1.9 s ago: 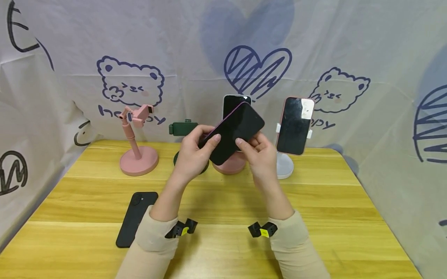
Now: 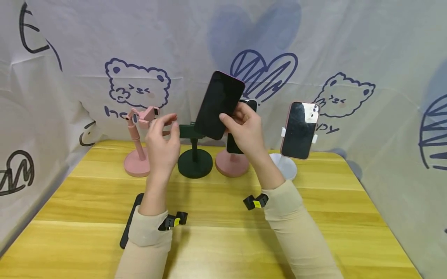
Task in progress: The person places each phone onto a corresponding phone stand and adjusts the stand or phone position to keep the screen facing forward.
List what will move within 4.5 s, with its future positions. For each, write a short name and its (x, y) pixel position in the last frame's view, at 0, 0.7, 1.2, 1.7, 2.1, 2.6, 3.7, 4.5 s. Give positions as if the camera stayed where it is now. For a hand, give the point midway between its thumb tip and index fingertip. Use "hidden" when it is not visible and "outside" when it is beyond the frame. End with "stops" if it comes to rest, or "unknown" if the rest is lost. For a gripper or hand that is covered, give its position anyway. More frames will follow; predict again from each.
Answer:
purple-edged phone: (219, 105) (197, 95) (195, 102) (196, 105) (196, 105) (194, 109) (189, 113) (189, 114)
left hand: (178, 120) (181, 127) (178, 128) (179, 128) (178, 128) (176, 128) (177, 131) (176, 132)
right hand: (221, 113) (204, 102) (200, 107) (202, 110) (202, 110) (200, 112) (197, 110) (201, 99)

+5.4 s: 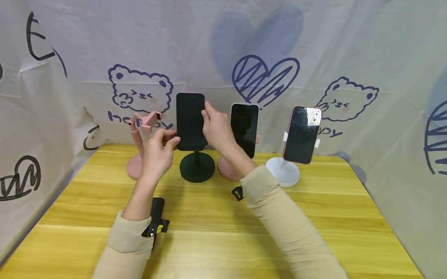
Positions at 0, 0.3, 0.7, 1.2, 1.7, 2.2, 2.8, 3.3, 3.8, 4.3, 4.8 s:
purple-edged phone: (191, 122) (191, 122) (191, 124) (191, 126) (190, 129) stops
left hand: (178, 136) (178, 136) (178, 136) (178, 136) (178, 136) (178, 136) (178, 136) (178, 136) (177, 136) (178, 137) (158, 124)
right hand: (202, 108) (203, 109) (203, 110) (203, 112) (202, 115) (202, 118) (203, 123) (206, 128) (206, 137) stops

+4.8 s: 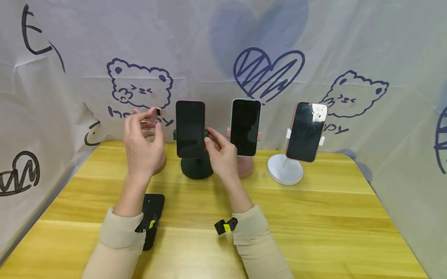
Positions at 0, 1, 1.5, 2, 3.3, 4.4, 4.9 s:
pink phone stand: (149, 128) (142, 147) (152, 150) (156, 152) (150, 158) stops
left hand: (157, 120) (138, 122) (146, 126) (151, 129) (146, 131) (138, 134) (138, 130)
right hand: (206, 134) (206, 133) (206, 133) (207, 132) (148, 132) stops

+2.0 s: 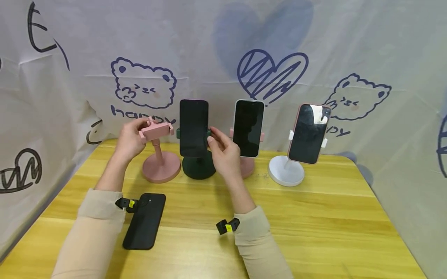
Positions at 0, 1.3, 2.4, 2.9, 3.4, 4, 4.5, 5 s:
pink phone stand: (158, 151) (152, 158) (152, 157) (150, 158) (151, 157) (152, 153) stops
left hand: (153, 129) (148, 130) (141, 133) (141, 130) (140, 126) (140, 126) (139, 130) (154, 176)
right hand: (210, 132) (151, 132) (154, 131) (154, 130) (154, 124) (159, 134) (163, 127) (162, 127)

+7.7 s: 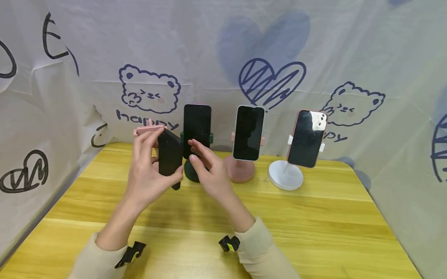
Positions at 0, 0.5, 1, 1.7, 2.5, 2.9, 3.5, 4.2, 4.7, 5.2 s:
black-cased phone: (170, 157) (185, 143) (192, 144) (192, 145) (202, 164) (208, 173) (206, 158) (211, 141) (216, 151) (207, 134)
left hand: (174, 149) (184, 133) (187, 133) (183, 135) (193, 153) (198, 161) (198, 146) (203, 147) (204, 152) (184, 137)
right hand: (191, 148) (196, 158) (203, 154) (211, 149) (224, 152) (222, 165) (224, 158) (225, 149) (219, 155) (209, 140)

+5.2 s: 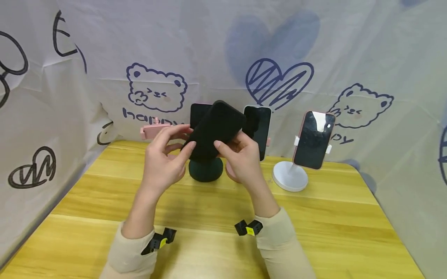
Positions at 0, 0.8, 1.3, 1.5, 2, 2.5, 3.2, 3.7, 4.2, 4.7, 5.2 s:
black-cased phone: (216, 133) (174, 99) (162, 99) (160, 103) (163, 104) (163, 104) (164, 104) (161, 105) (157, 108) stops
pink phone stand: (154, 133) (154, 133) (165, 154) stops
left hand: (191, 136) (147, 130) (147, 131) (146, 131) (148, 132) (147, 132) (146, 129) (145, 130) (146, 129) (147, 131) (149, 132)
right hand: (216, 139) (181, 105) (171, 104) (169, 105) (172, 110) (173, 111) (174, 111) (172, 110) (169, 110) (168, 94) (169, 96)

